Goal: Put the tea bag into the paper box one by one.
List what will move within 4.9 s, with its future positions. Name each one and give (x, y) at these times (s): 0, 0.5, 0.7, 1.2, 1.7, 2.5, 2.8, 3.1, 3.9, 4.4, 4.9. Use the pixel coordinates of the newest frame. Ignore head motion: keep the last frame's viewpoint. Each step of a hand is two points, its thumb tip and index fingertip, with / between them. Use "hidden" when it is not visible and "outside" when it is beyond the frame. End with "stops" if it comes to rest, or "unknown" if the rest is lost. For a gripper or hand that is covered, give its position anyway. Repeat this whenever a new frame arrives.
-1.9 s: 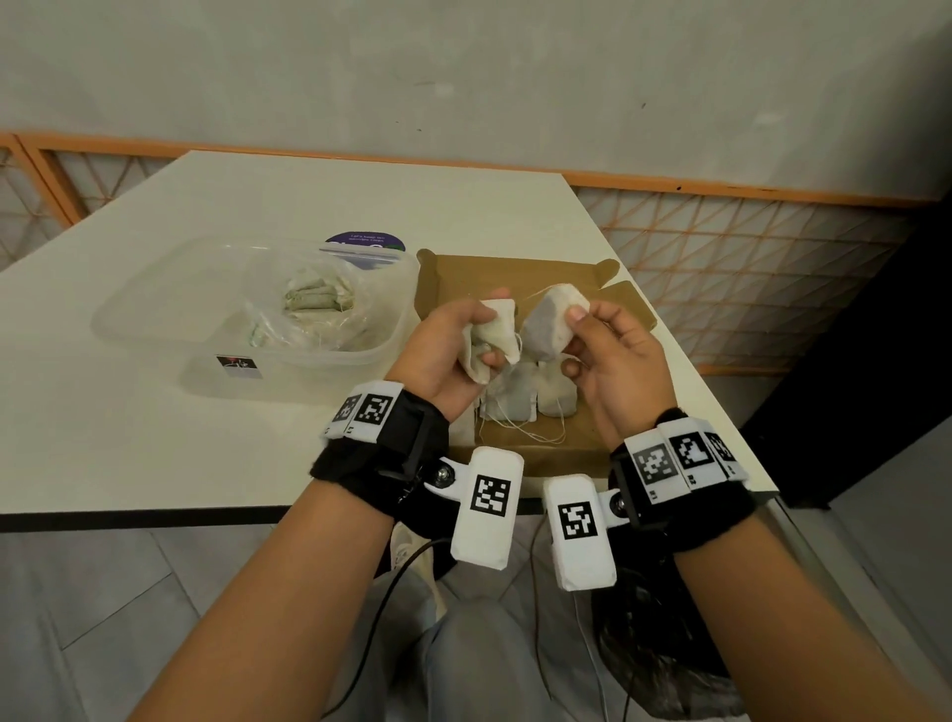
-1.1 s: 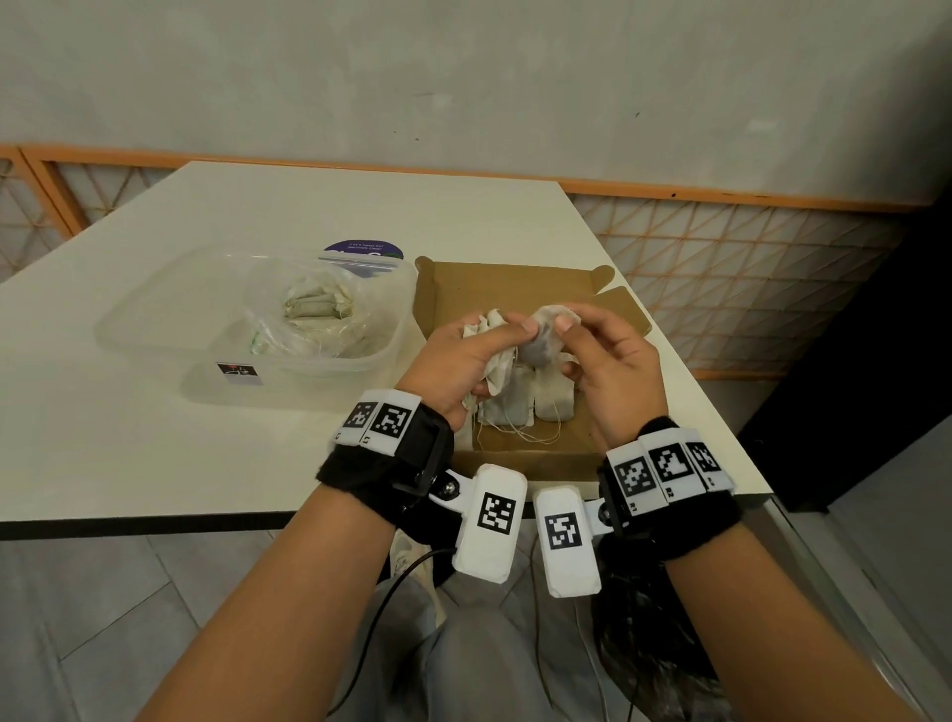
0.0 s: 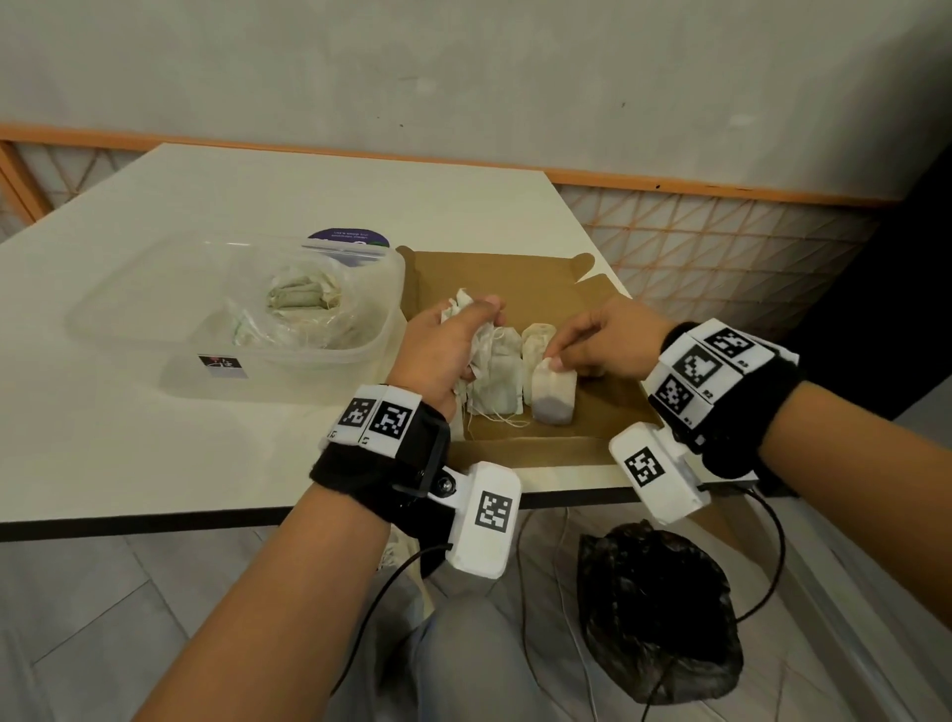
small bunch of tea bags: (461, 317) (462, 319) (460, 318) (474, 335) (472, 352) hidden hidden hidden hidden hidden hidden
white square tea bag: hidden hidden hidden hidden (512, 317) (543, 319) (559, 311) (538, 314) (544, 324) (543, 394) (497, 395)
white square tea bag: hidden hidden hidden hidden hidden (512, 310) (510, 313) (497, 300) (496, 372) (451, 349) (453, 348)
left hand: (496, 298)/(498, 306) (496, 299)/(500, 308) (497, 300)/(501, 309) (479, 280)/(495, 302) (492, 279)/(512, 300) (497, 292)/(505, 306) (507, 310)/(514, 321) (507, 301)/(520, 310) (530, 330)/(539, 322) (466, 282)/(462, 281) (463, 282)/(465, 284)
right hand: (549, 366)/(546, 360) (578, 409)/(564, 410) (571, 399)/(543, 396) (549, 376)/(540, 373) (513, 323)/(526, 325) (556, 302)/(553, 292) (572, 282)/(566, 269) (544, 285)/(541, 277) (541, 304)/(545, 303) (539, 379)/(536, 370) (486, 364)/(488, 351)

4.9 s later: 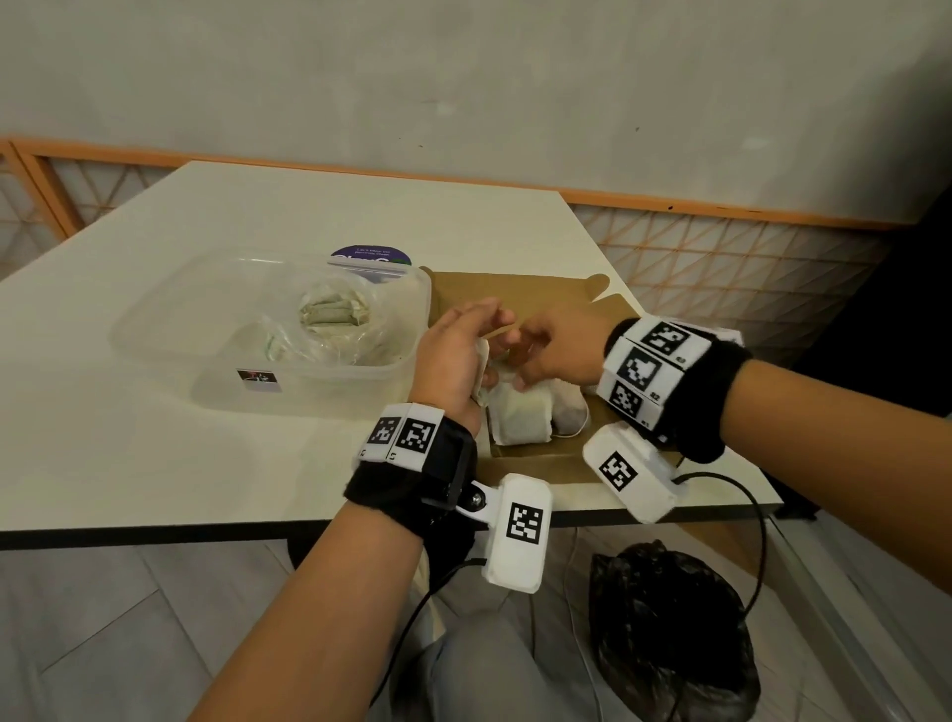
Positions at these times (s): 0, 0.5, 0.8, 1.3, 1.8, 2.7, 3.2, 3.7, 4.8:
white square tea bag: (482, 366) (486, 361) (553, 356) (587, 355) (652, 407) (626, 379) stops
stack of pale tea bags: hidden hidden hidden hidden hidden hidden hidden (329, 316) (416, 249)
left hand: (493, 302)/(495, 305) (475, 289)/(504, 302) (512, 306)/(531, 307) (553, 345)/(549, 343) (533, 331)/(535, 332) (508, 299)/(514, 294) (278, 245)/(282, 241) (296, 332)/(311, 269) (325, 205)/(318, 182)
right hand: (512, 383)/(514, 369) (534, 375)/(526, 374) (530, 358)/(528, 353) (567, 341)/(568, 334) (620, 379)/(616, 370) (614, 393)/(591, 396) (432, 312)/(420, 297) (330, 323)/(332, 299) (432, 246)/(440, 247)

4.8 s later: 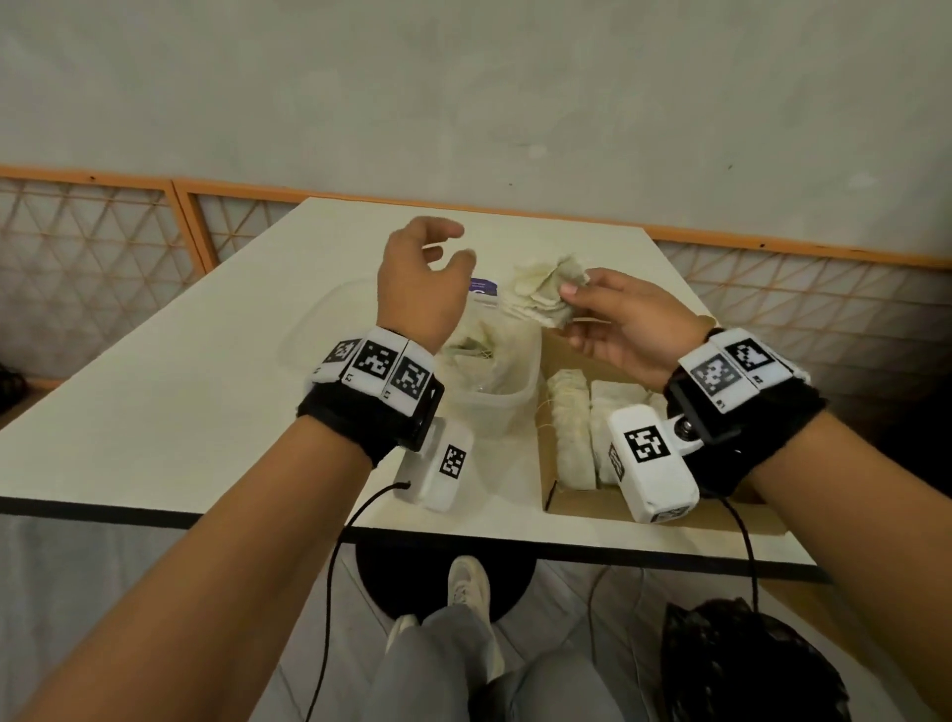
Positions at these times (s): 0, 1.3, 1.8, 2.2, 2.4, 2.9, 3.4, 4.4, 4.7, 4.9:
stack of pale tea bags: (544, 290) (636, 366) (632, 365) (629, 363) (629, 367) (620, 358) (625, 363) stops
pale green tea bag: hidden hidden hidden (684, 375) (680, 383) (744, 445) (719, 419) (728, 401) stops
pale green tea bag: hidden hidden hidden hidden hidden hidden hidden (769, 452) (745, 439) (737, 435)
left hand: (464, 249)/(460, 229) (677, 392)/(675, 381) (674, 379)/(672, 374) (667, 389)/(659, 371) (671, 397)/(663, 377) (657, 379)/(652, 370) (653, 372)/(661, 370) (641, 364)/(659, 375) stops
right hand: (559, 288)/(568, 290) (680, 388)/(680, 386) (667, 403)/(673, 381) (733, 360)/(711, 361) (688, 378)/(687, 365) (743, 416)/(737, 412) (723, 381)/(722, 368) (758, 429)/(752, 425) (731, 416)/(735, 407) (734, 397)/(737, 383)

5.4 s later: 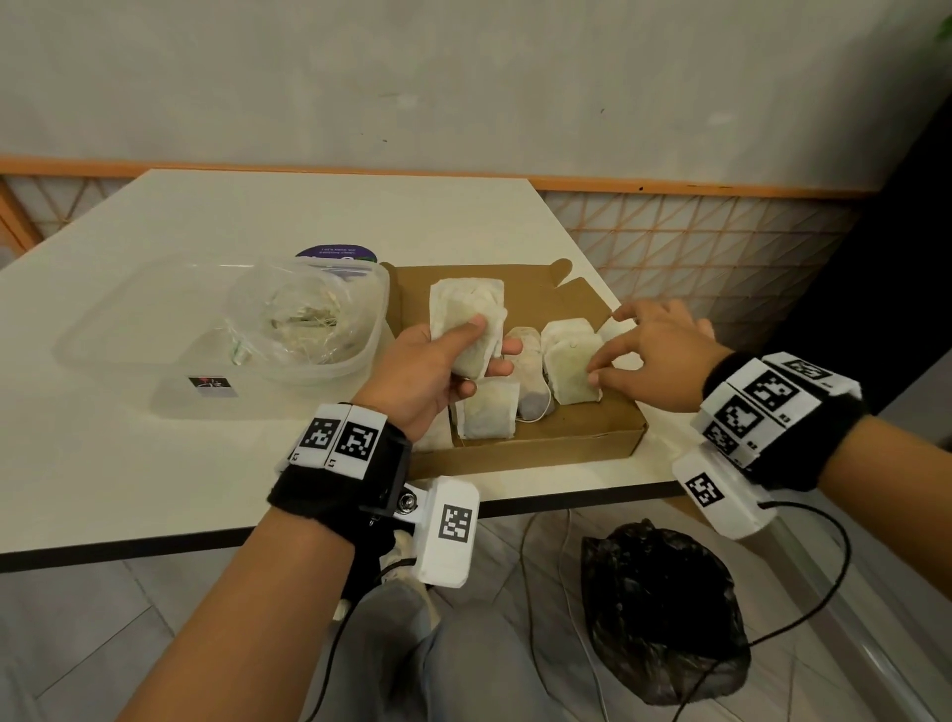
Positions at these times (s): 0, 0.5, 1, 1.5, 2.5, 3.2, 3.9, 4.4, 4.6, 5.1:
stack of pale tea bags: (467, 319) (496, 341) (507, 323) (513, 342) hidden hidden hidden hidden hidden hidden
pale green tea bag: hidden hidden (529, 354) (532, 360) (557, 350) (589, 363) (575, 378) (566, 376) stops
pale green tea bag: hidden hidden hidden hidden (527, 332) (504, 323) (509, 326) (519, 327) (533, 331) (586, 397)
left hand: (481, 314)/(500, 320) (519, 345)/(527, 355) (492, 323)/(514, 334) (497, 320)/(522, 346) (522, 359)/(527, 360) (483, 323)/(484, 327) (488, 327)/(489, 329) (490, 331)/(497, 329) (502, 340)/(507, 339) (500, 342)/(509, 332)
right hand: (586, 370)/(584, 370) (516, 336)/(517, 339) (535, 350)/(541, 340) (544, 342)/(546, 332) (572, 311)/(574, 302) (597, 348)/(596, 344) (570, 340)/(577, 323) (551, 315)/(548, 315) (522, 312)/(526, 318) (577, 378)/(572, 365)

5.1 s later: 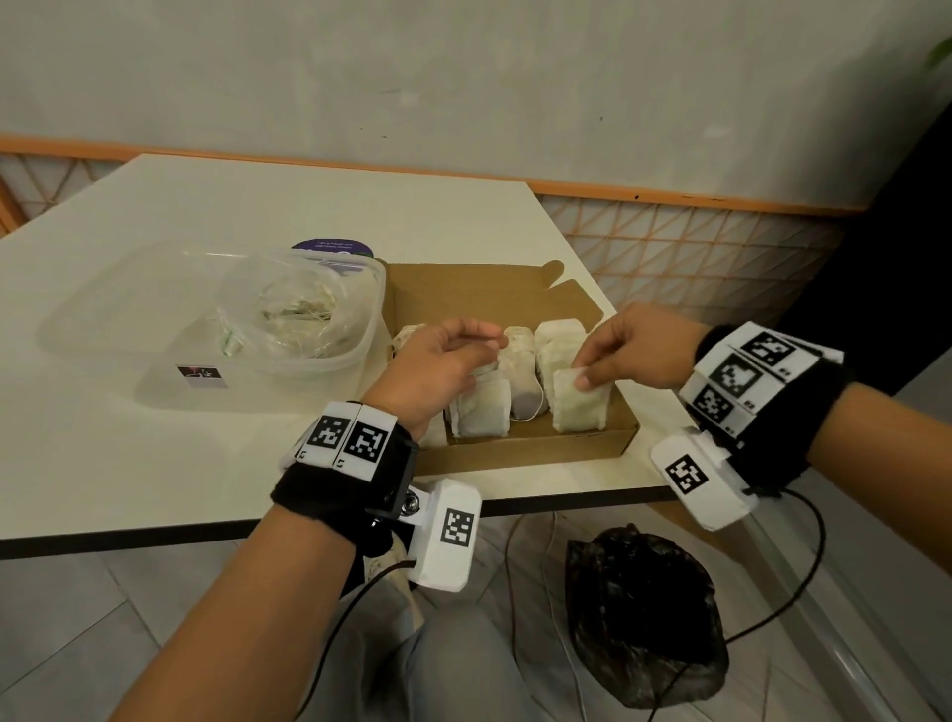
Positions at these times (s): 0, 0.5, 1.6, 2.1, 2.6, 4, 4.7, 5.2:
pale green tea bag: (580, 400) (569, 385) (565, 403) stops
tangled bunch of tea bags: hidden hidden hidden (297, 310) (287, 298) (356, 241) (548, 189) (525, 186)
left hand: (497, 343)/(507, 332) (484, 330)/(491, 317) (275, 299)/(285, 290) (272, 321)/(283, 268) (256, 337)/(262, 246) (292, 319)/(272, 257) (467, 261)/(505, 318) (459, 239)/(528, 276)
right hand: (572, 381)/(567, 369) (563, 418)/(559, 422) (288, 308)/(295, 296) (313, 309)/(303, 301) (279, 339)/(273, 285) (360, 225)/(351, 219) (565, 171)/(555, 159) (538, 167)/(525, 157)

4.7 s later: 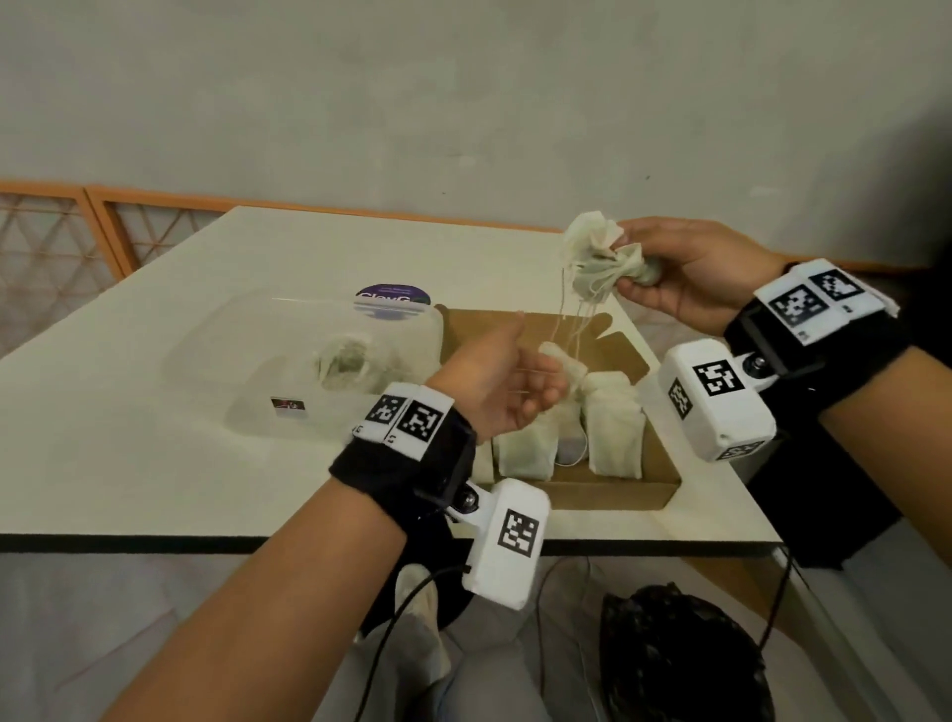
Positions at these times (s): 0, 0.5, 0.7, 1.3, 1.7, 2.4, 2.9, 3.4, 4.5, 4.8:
tangled bunch of tea bags: (601, 258) (581, 257) (536, 348) (520, 380) (511, 374) (516, 385) (513, 383) (512, 381) (518, 391) (518, 395)
pale green tea bag: hidden hidden hidden (546, 404) (587, 370) (635, 411) (616, 445) (612, 443) hidden hidden
left hand: (524, 316)/(557, 368) (517, 296)/(577, 330) (518, 282)/(588, 317) (536, 366)/(560, 378) (546, 349)/(555, 372) (559, 380)/(549, 383) (552, 378)/(547, 385) (550, 375)/(548, 384) (516, 365)/(541, 378) (531, 374)/(545, 379)
right hand: (616, 243)/(608, 234) (593, 242)/(582, 234) (540, 332)/(539, 319) (560, 400)/(557, 385) (592, 374)/(596, 379) (629, 402)/(627, 396) (611, 431)/(609, 408) (620, 473)/(614, 442) (522, 431)/(542, 375) (529, 414)/(532, 400)

